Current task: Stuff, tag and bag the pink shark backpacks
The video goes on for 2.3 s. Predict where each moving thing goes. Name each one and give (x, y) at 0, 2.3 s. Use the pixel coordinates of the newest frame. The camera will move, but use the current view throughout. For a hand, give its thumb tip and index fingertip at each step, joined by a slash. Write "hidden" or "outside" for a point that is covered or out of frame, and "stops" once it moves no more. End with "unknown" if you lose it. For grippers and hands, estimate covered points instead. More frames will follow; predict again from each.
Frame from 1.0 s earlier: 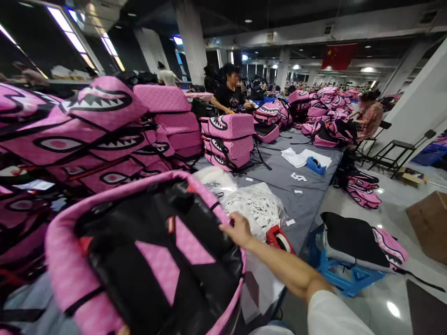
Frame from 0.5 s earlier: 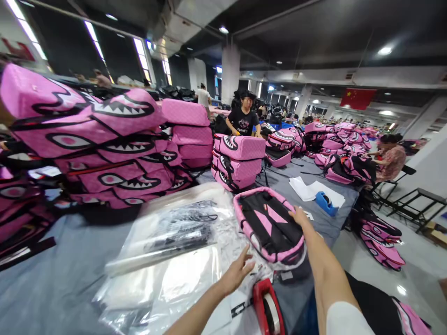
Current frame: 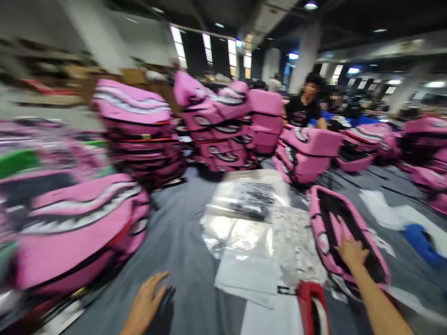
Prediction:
pink shark backpack: (346, 239) (341, 253)
pink shark backpack: (82, 233) (114, 311)
left hand: (163, 285)/(167, 278) outside/(99, 320)
right hand: (332, 242)/(336, 237) (286, 252)/(286, 247)

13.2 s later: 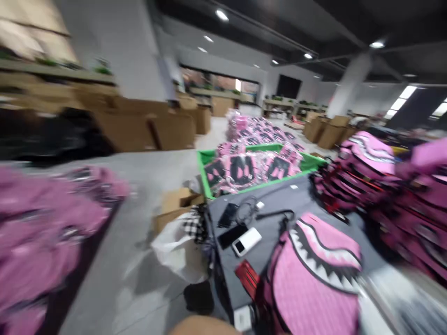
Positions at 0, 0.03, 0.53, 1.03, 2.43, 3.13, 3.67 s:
pink shark backpack: (313, 277) (312, 283) (305, 279) (302, 285) (298, 273) (331, 287) (347, 310)
left hand: (293, 320)/(291, 315) (293, 320)/(291, 315) outside outside (268, 330)/outside outside outside
right hand: (281, 300)/(279, 279) (284, 312)/(281, 291) outside (378, 333)/outside outside outside/(397, 331) outside

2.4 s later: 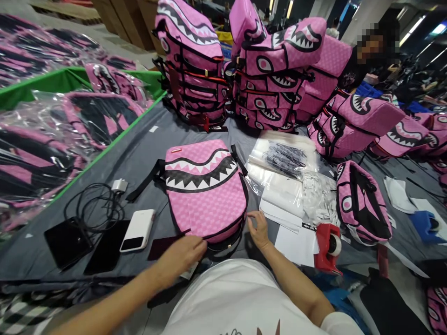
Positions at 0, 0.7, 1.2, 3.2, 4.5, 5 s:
pink shark backpack: (205, 194) (204, 188) (213, 193) (211, 183) stops
white wrapping paper sheet: hidden hidden hidden (291, 241) (259, 245) (261, 243)
left hand: (202, 245)/(204, 249) (225, 192)/(210, 214) (272, 172)/(242, 186) unknown
right hand: (247, 220)/(243, 214) (245, 188)/(240, 174) (263, 166)/(262, 166) (294, 231)/(291, 239) (298, 220)/(297, 220) (271, 228)/(271, 220)

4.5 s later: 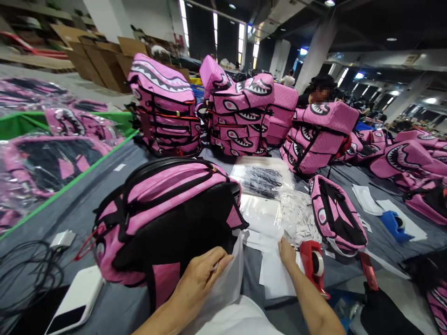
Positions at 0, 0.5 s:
white wrapping paper sheet: (225, 279) (215, 275)
left hand: (229, 257)/(220, 275) (196, 272)/(203, 272)
right hand: (280, 241)/(279, 242) (227, 257)/(232, 248)

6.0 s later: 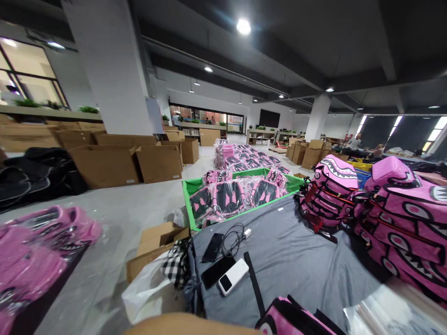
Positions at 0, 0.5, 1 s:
pink shark backpack: hidden (333, 323) outside

